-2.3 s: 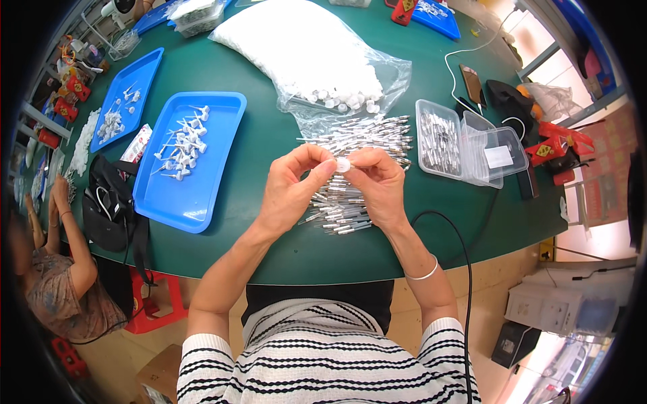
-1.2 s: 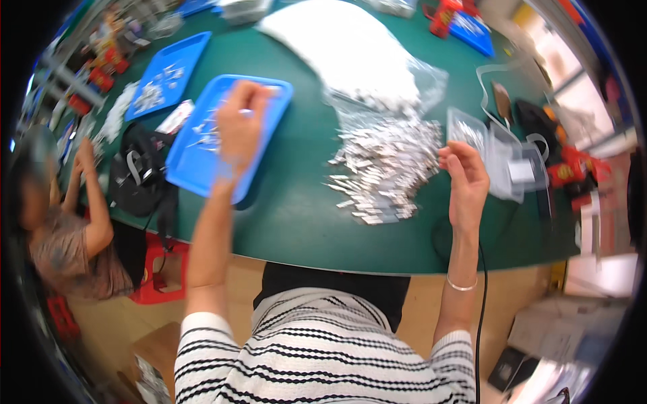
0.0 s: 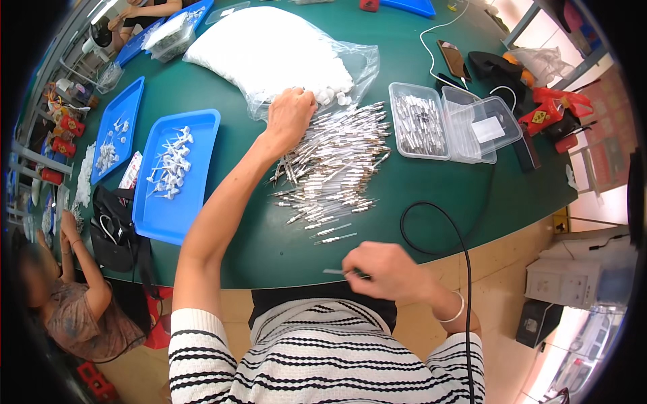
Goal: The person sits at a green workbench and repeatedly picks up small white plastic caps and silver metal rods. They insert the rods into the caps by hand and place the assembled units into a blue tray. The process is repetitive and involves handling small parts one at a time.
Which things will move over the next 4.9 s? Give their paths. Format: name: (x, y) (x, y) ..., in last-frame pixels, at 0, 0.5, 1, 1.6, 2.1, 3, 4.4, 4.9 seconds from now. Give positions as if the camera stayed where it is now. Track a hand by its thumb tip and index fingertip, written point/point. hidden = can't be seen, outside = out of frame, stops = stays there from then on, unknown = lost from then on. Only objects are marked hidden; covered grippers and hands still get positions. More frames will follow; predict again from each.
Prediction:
thin silver metal rod: (342, 272) (367, 185) (334, 133) (333, 149) (333, 154) (331, 160) stops
left hand: (312, 108)/(310, 105) (310, 102)/(306, 97) (307, 164)/(307, 151) (297, 163)/(308, 151) stops
right hand: (355, 268)/(357, 264) (374, 194)/(369, 185) (337, 141)/(329, 133) (331, 154)/(329, 145) (327, 160)/(326, 152) (323, 164)/(324, 155) stops

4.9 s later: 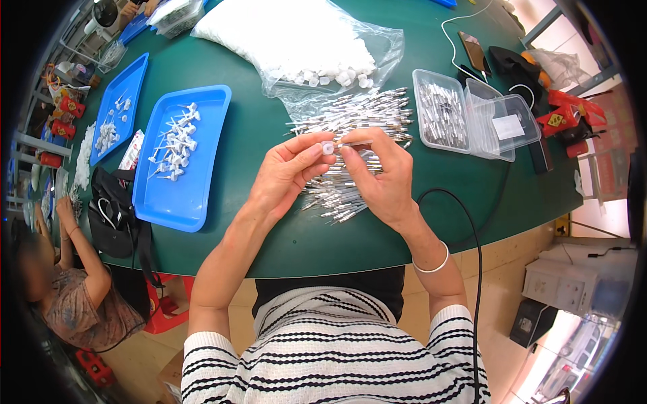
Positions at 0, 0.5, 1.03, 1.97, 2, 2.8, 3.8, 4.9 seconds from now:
thin silver metal rod: (355, 145) (354, 143) (349, 144) (347, 144) (347, 143) (347, 142) (338, 153) hidden
left hand: (317, 147)/(327, 136) (320, 149)/(330, 137) (322, 151)/(331, 141) (321, 152)/(329, 142) (321, 151)/(329, 142) (321, 151)/(330, 141) (322, 153)/(324, 137) (330, 168)/(327, 148)
right hand: (347, 150)/(351, 142) (346, 149)/(347, 142) (344, 151)/(347, 147) (345, 150)/(349, 146) (345, 150)/(349, 146) (343, 152)/(345, 142) (343, 157)/(345, 153) (339, 162)/(338, 161)

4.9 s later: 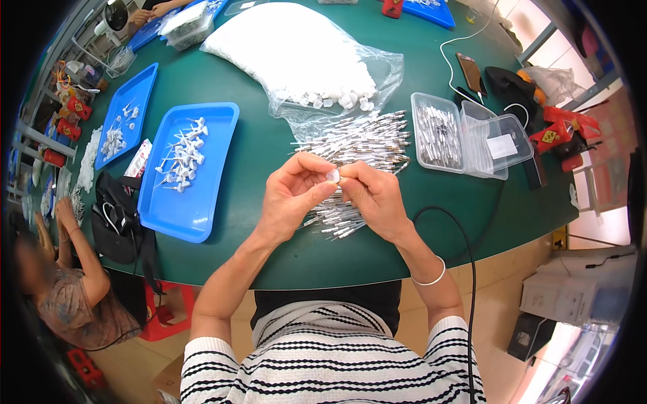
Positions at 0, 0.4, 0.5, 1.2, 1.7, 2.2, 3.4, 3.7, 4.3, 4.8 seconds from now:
small white plastic cap: (334, 176) (336, 182) (336, 181) (334, 174) (335, 180) (339, 180) (336, 178) (339, 175) (323, 167) hidden
thin silver metal rod: hidden hidden hidden hidden hidden (326, 177) hidden hidden (311, 173) hidden
left hand: (332, 187)/(330, 169) (333, 193)/(332, 177) (333, 192)/(333, 175) (325, 178)/(318, 174) (322, 175)/(328, 181) (317, 167)/(321, 173) (322, 175)/(324, 177) (322, 174)/(327, 178) (306, 159)/(308, 169) (178, 130)/(171, 127)
right hand: (340, 182)/(340, 180) (341, 183)/(335, 189) (342, 183)/(333, 189) (341, 179)/(341, 170) (340, 185)/(340, 177) (344, 185)/(343, 177) (343, 184)/(343, 175) (343, 183)/(345, 172) (351, 175)/(350, 157) (379, 219)/(377, 213)

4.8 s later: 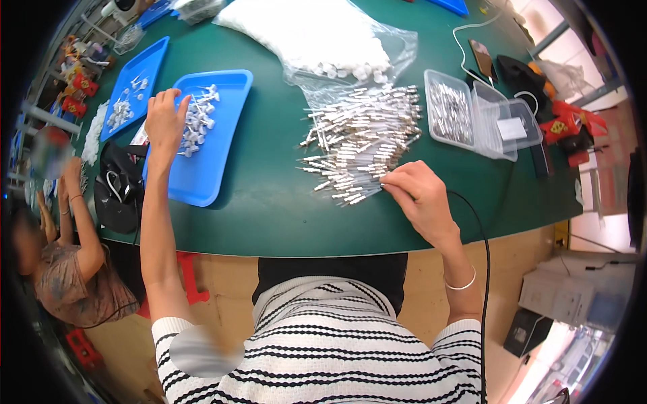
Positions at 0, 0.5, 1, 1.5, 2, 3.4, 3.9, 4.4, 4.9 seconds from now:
thin silver metal rod: hidden (359, 202) (360, 206) (393, 147) (416, 101) (374, 120) (364, 121) (360, 124) (359, 127)
left hand: (189, 96)/(181, 93) (340, 210)/(341, 202) (357, 211)/(355, 202) (367, 154)/(369, 142) (334, 77)/(327, 74) (332, 131)/(339, 122) (341, 133)/(340, 126) (336, 131)/(334, 127) (334, 132)/(333, 128)
right hand: (391, 187)/(389, 180) (366, 205)/(367, 200) (371, 209)/(369, 201) (382, 154)/(379, 138) (414, 101)/(402, 95) (367, 121)/(363, 118) (367, 120)/(362, 120) (366, 124)/(359, 122) (359, 131)/(356, 121)

